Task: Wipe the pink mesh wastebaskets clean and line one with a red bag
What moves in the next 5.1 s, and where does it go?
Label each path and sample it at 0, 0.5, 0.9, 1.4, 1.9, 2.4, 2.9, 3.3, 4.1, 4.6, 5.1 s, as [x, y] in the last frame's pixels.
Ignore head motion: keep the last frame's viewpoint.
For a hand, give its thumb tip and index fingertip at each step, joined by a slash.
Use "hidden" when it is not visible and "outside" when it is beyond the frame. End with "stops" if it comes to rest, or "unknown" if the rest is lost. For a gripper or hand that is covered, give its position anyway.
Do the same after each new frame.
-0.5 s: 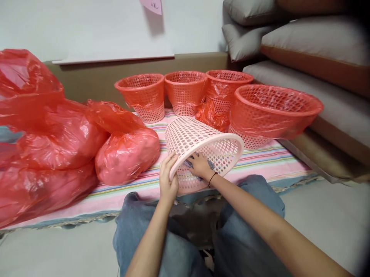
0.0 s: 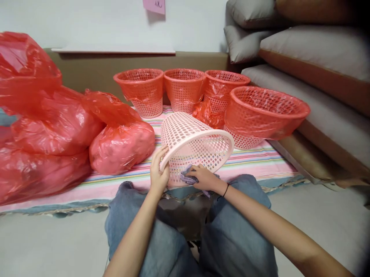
blue-purple cleaning cloth: [191, 177] [198, 152] [193, 164] [201, 161] stops
right hand: [193, 181]/[184, 174] [195, 159]/[191, 152] [190, 166]/[185, 158] [192, 159]/[188, 152] [191, 163]/[188, 156] stops

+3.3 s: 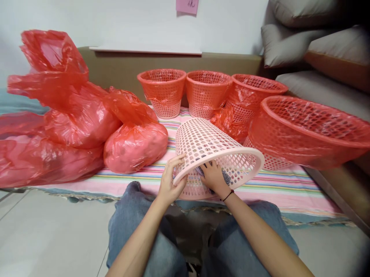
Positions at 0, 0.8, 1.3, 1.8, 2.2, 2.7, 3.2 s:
blue-purple cleaning cloth: [212, 175] [212, 174] [213, 174] [212, 175] [198, 178] [203, 172] [197, 192]
right hand: [203, 174]/[200, 165] [203, 175]/[200, 165] [203, 175]/[200, 165] [203, 175]/[199, 165] [197, 181]/[189, 170] [198, 174]/[196, 164] [196, 190]/[189, 179]

